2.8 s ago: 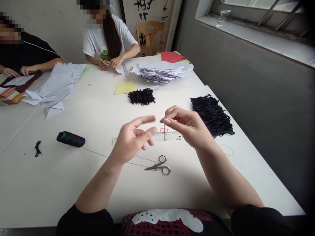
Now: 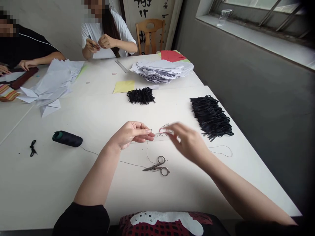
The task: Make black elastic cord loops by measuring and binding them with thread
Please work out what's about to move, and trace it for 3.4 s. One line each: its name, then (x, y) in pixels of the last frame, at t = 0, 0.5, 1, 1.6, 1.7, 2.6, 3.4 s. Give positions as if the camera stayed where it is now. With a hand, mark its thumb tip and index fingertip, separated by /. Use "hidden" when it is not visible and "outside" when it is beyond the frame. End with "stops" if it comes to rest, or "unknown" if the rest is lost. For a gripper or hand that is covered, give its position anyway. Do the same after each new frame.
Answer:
small metal scissors: (157, 167) (158, 168) (165, 165) (172, 159) (168, 151) (163, 146) (175, 157)
length of black cord: (160, 132) (164, 130) (164, 129) (164, 130) (164, 129) (164, 130) (147, 125)
left hand: (153, 130)/(149, 133) (154, 132)/(150, 134) (152, 129)/(147, 132) (150, 128)/(147, 131) (152, 130)/(148, 133) (155, 133)/(151, 136) (128, 118)/(126, 120)
right hand: (167, 133)/(162, 131) (171, 170)/(160, 165) (166, 179)/(166, 164) (174, 175)/(180, 165) (169, 166)/(179, 159) (162, 157)/(174, 155) (180, 161)/(180, 160)

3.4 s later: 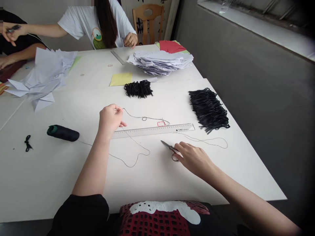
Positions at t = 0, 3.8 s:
small metal scissors: (172, 149) (176, 156)
black thread spool with green core: (64, 133) (64, 141)
left hand: (125, 111)/(123, 113) (76, 133)/(61, 135)
right hand: (178, 153)/(178, 152) (258, 153)/(254, 161)

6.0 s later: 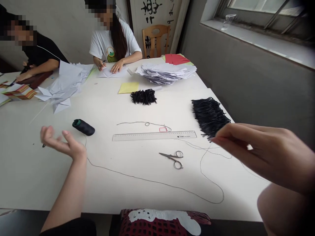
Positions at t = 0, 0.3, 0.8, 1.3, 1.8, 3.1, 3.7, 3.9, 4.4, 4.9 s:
length of black cord: (147, 124) (147, 124) (147, 124) (147, 124) (147, 124) (155, 123) (155, 122) (154, 122) (147, 131) (146, 133)
right hand: (211, 140)/(217, 146) (166, 134)/(176, 140) (207, 135)/(215, 144) (154, 131)/(160, 135) (168, 130)/(168, 133) (157, 118)/(159, 121) (155, 113)/(158, 118) (155, 111)/(157, 116) (153, 113)/(152, 118) (155, 112)/(151, 118)

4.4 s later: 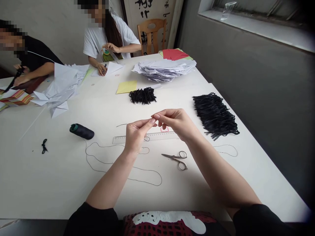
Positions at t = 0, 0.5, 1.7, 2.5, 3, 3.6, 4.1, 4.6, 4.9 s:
length of black cord: (149, 134) (148, 135) (147, 137) (150, 126) (149, 126) (162, 137) (163, 140) stops
left hand: (155, 118)/(157, 121) (155, 119)/(156, 121) (154, 118)/(158, 123) (157, 120)/(157, 124) (153, 119)/(155, 121) (160, 138)/(158, 142) (161, 142)/(158, 146) stops
right hand: (153, 115)/(153, 121) (155, 115)/(152, 120) (154, 118)/(152, 121) (154, 115)/(151, 119) (152, 116)/(148, 116) (166, 130)/(161, 133) (169, 137)/(165, 143) stops

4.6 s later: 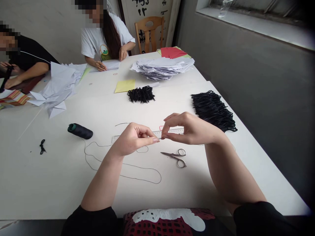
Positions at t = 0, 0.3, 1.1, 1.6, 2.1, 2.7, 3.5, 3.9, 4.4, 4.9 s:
length of black cord: (161, 138) (161, 138) (156, 118) (175, 116) (175, 113) (161, 127) (157, 136) (158, 142) stops
left hand: (159, 139)/(157, 144) (159, 139)/(156, 144) (153, 118)/(153, 127) (156, 135)/(154, 142) (147, 146)/(146, 150) (143, 139)/(143, 143) (151, 143)/(153, 145) (149, 148)/(149, 143) (160, 134)/(159, 134) (155, 132)/(153, 137)
right hand: (167, 136)/(163, 142) (167, 136)/(163, 141) (162, 104)/(165, 110) (215, 82)/(225, 85) (218, 70)/(222, 69) (171, 113)/(166, 106) (151, 137)/(149, 141) (155, 127)/(157, 131) (154, 126)/(157, 130) (184, 156)/(180, 153)

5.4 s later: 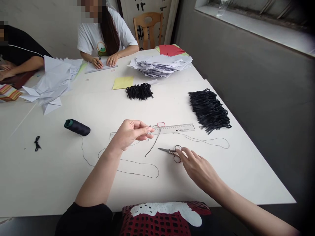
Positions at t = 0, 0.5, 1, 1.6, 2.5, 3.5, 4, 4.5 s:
small metal scissors: (172, 153) (173, 159) (164, 154) (164, 154) (168, 153) (172, 156) (180, 153) (186, 154)
length of black cord: (158, 136) (158, 135) (158, 135) (158, 135) (158, 135) (156, 138) (146, 128) (142, 131)
left hand: (154, 127)/(152, 132) (154, 128)/(152, 133) (159, 134)/(155, 139) (158, 134)/(155, 139) (156, 130)/(152, 135) (155, 134)/(154, 137) (120, 111)/(118, 112) (113, 107)/(112, 108)
right hand: (191, 159)/(177, 150) (174, 161)/(174, 160) (158, 165)/(173, 163) (157, 164)/(174, 160) (172, 160)/(171, 160) (175, 161)/(175, 161) (178, 163)/(182, 158) (188, 159)/(192, 158)

